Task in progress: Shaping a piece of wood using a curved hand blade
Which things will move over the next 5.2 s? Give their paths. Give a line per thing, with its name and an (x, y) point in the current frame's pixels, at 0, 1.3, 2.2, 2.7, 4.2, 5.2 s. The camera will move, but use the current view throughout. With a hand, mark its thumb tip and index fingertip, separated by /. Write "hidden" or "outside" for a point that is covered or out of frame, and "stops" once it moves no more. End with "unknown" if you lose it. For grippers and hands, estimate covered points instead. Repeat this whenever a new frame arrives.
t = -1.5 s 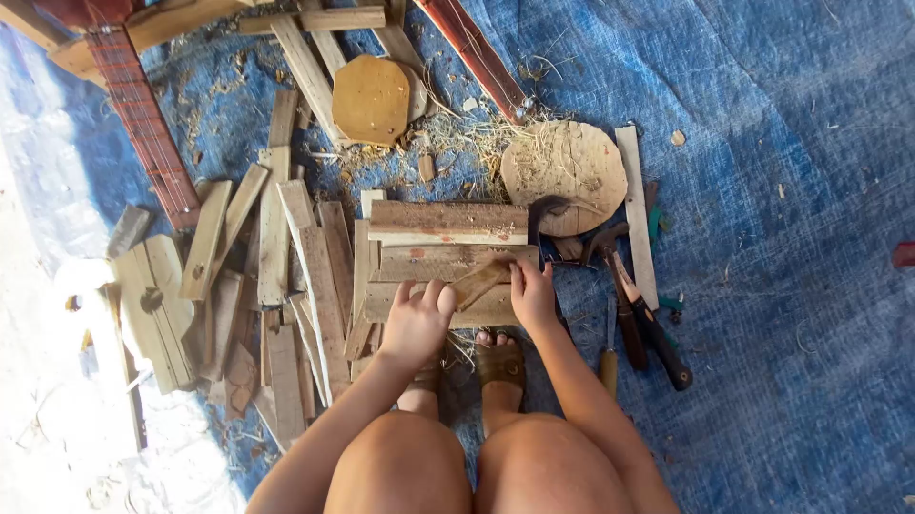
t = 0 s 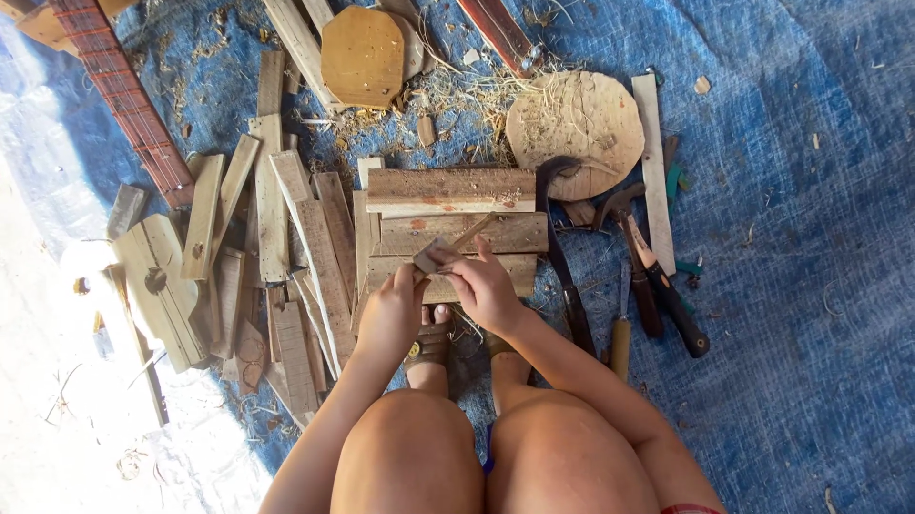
short brown wooden slat: (457, 246) (462, 266) (348, 256) stops
medium-length pale wooden plank: (270, 200) (270, 200) (270, 200) (270, 200) (235, 214) (443, 260)
small piece of reddish sandpaper: (432, 256) (491, 249) (518, 264) (521, 264) (516, 267) (489, 226)
left hand: (425, 283)/(413, 277) (439, 317)/(434, 277) (335, 294)/(350, 303) (253, 337)/(237, 339) (228, 269)/(219, 278) (428, 268)/(395, 242)
right hand: (444, 272)/(441, 275) (487, 258)/(494, 265) (523, 275)/(525, 273) (526, 272)/(532, 270) (523, 274)/(527, 274) (487, 243)/(485, 233)

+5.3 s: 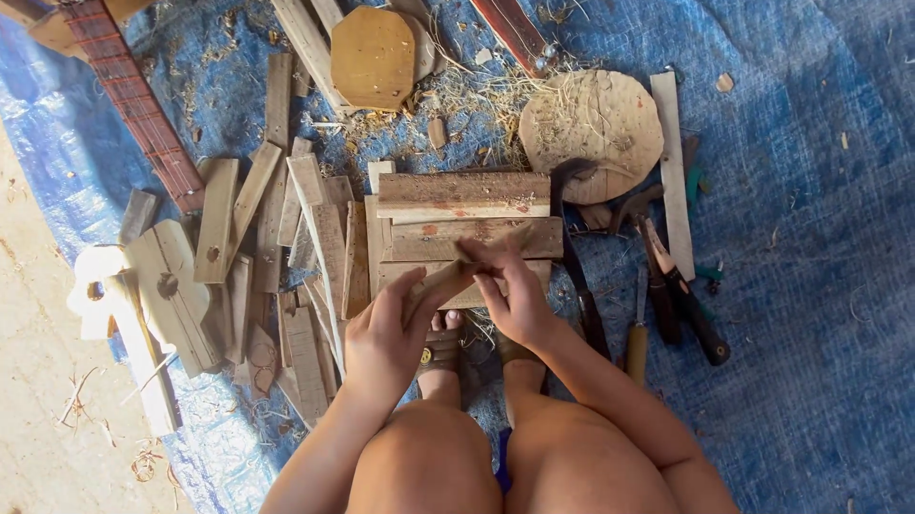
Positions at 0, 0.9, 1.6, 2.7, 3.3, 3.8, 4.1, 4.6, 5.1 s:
medium-length pale wooden plank: (457, 276) (477, 284) (465, 282) (469, 272) (456, 283) (449, 279) (442, 278) (437, 277) (433, 274)
small piece of reddish sandpaper: (467, 253) (507, 245) (528, 230) (529, 226) (470, 258) (490, 240) (450, 256) (462, 243) (481, 227)
left hand: (436, 298)/(414, 277) (467, 326)/(452, 308) (447, 326)/(425, 307) (442, 312)/(418, 311) (440, 312)/(413, 312) (428, 305)/(401, 307) (408, 299)/(396, 292) (390, 299)/(389, 279) (375, 301)/(379, 285)
right hand: (473, 272)/(472, 252) (516, 256)/(499, 240) (538, 242)/(529, 237) (530, 233)/(520, 220) (476, 278)/(465, 256) (497, 255)/(493, 236) (457, 274)/(446, 249) (455, 252)/(445, 238) (478, 234)/(476, 221)

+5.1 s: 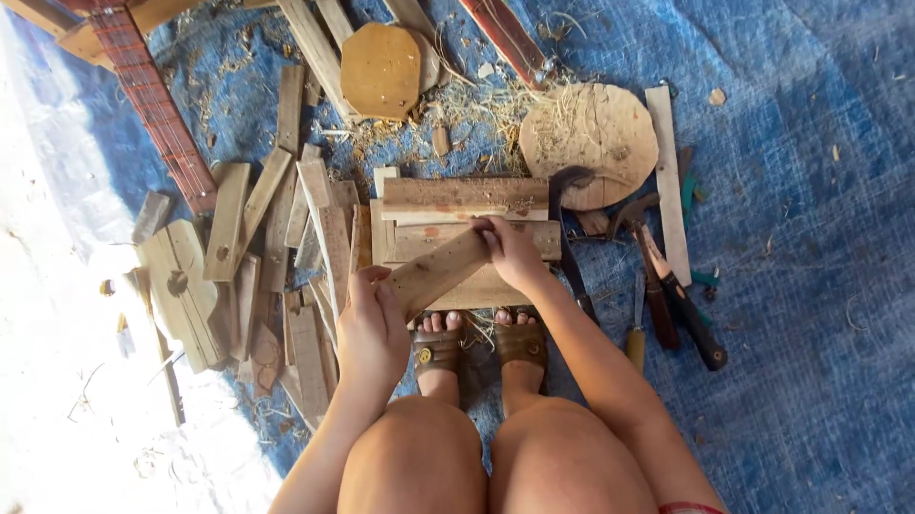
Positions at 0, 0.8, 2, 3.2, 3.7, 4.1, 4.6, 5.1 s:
medium-length pale wooden plank: (435, 271) (467, 273) (465, 271) (469, 272) (477, 282) (469, 280) (459, 279) (467, 272)
small piece of reddish sandpaper: (482, 228) (523, 210) (516, 237) (527, 233) (531, 245) (515, 245) (503, 243) (493, 253)
left hand: (379, 289)/(383, 275) (410, 339)/(417, 290) (436, 310)/(424, 296) (436, 315)/(426, 302) (441, 322)/(427, 305) (435, 329)/(423, 316) (432, 327)/(424, 312) (437, 325)/(432, 309)
right hand: (479, 235)/(478, 222) (528, 220)/(528, 210) (514, 255)/(518, 254) (531, 247)/(532, 241) (542, 257)/(537, 253) (525, 257)/(524, 259) (512, 253)/(508, 249) (503, 263)/(498, 270)

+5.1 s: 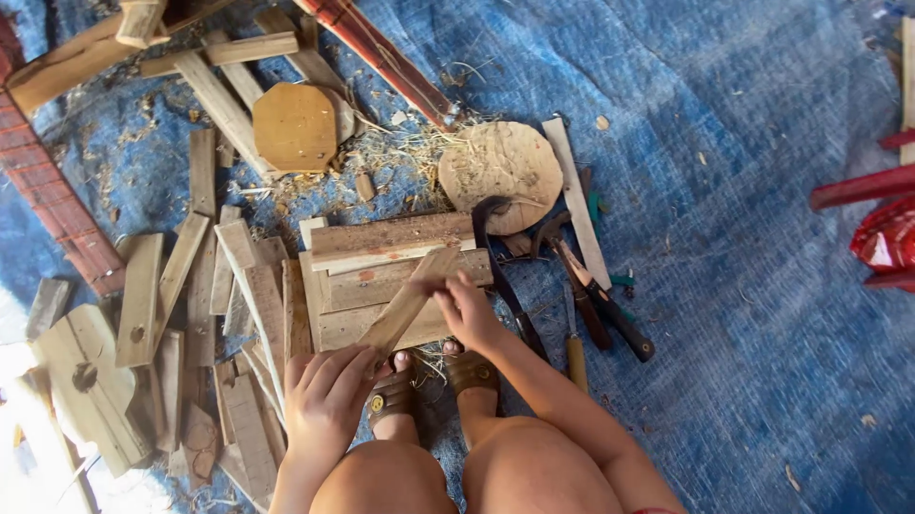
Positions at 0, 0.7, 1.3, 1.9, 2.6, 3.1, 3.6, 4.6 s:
medium-length pale wooden plank: (403, 308) (404, 316) (406, 317) (389, 312) (380, 312) (286, 308) (288, 289) (300, 274)
small piece of reddish sandpaper: (427, 286) (429, 272) (426, 281) (392, 298) (452, 246) (451, 291) stops
left hand: (379, 365)/(371, 350) (380, 372)/(361, 355) (387, 366)/(369, 353) (366, 353)/(345, 354) (334, 349)/(320, 360) (240, 385)/(256, 394) (295, 359)/(305, 358) (243, 359)/(237, 351)
right hand: (438, 294)/(435, 301) (442, 286)/(442, 291) (439, 293)/(435, 296) (406, 315)/(389, 307) (456, 257)/(463, 263) (456, 301)/(447, 295) (466, 301)/(465, 292) (459, 300)/(457, 290)

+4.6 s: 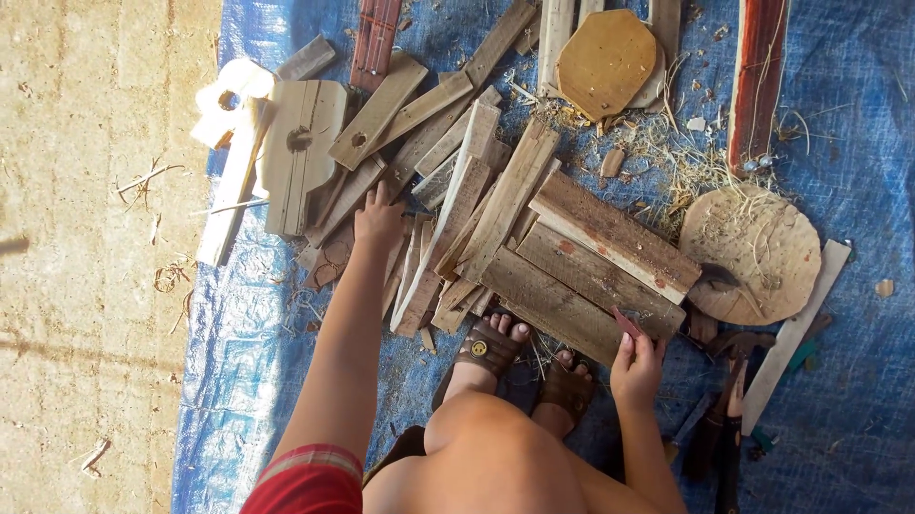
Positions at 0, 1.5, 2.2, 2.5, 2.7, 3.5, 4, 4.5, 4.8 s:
long dark wooden plank: (442, 120) (449, 193) (616, 289) (603, 302) (610, 313) (619, 324) (610, 324) (599, 329) (621, 335)
small piece of reddish sandpaper: (626, 323) (629, 323) (708, 300) (679, 289) (652, 302) (665, 295) (686, 303) (698, 308) (668, 317)
left hand: (407, 220)/(405, 208) (377, 234)/(381, 208) (611, 343)/(633, 304) (601, 326)/(619, 306) (633, 352)/(626, 326) (629, 366)/(596, 346) (657, 400)/(603, 377) (653, 408)/(576, 403) (632, 394)/(570, 380)
right hand: (624, 332)/(628, 322) (632, 334)/(634, 322) (716, 315)/(718, 303) (684, 307)/(675, 294) (657, 327)/(647, 311) (659, 321)/(657, 301) (679, 315)/(681, 290) (692, 322)/(690, 309) (664, 339)/(662, 366)

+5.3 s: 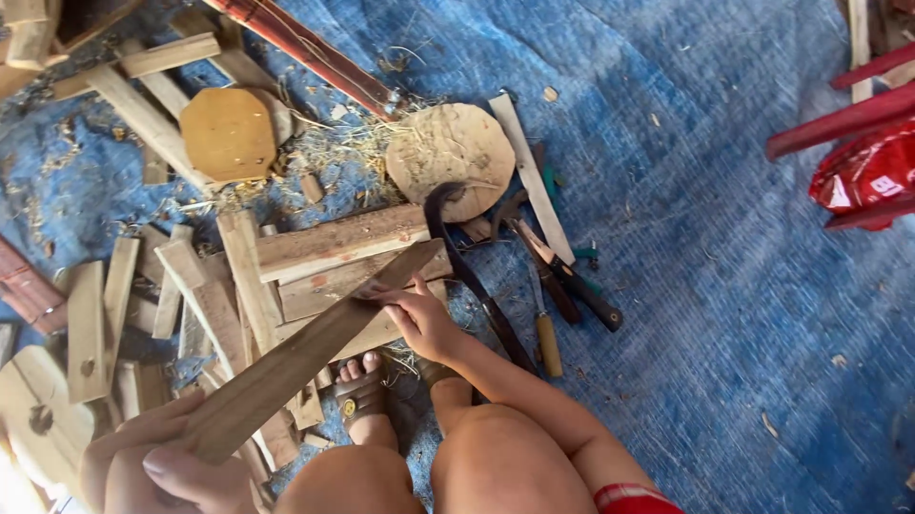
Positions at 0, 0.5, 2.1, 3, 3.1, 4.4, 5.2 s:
long dark wooden plank: (307, 350) (309, 350) (293, 364) (296, 375) (287, 384) (284, 384) (292, 381)
small piece of reddish sandpaper: (372, 293) (370, 296) (417, 264) (427, 273) (382, 312) (400, 256) (399, 251)
left hand: (145, 440)/(199, 461) (152, 427)/(194, 463) (138, 456)/(165, 492) (135, 508)/(152, 492) (136, 507)/(157, 492) (169, 463)/(159, 435) (179, 470)/(177, 461)
right hand: (388, 306)/(370, 295) (386, 308)/(368, 296) (419, 274)/(420, 276) (434, 287)/(435, 301) (408, 317)/(410, 332) (404, 270)/(393, 258) (406, 264)/(390, 249)

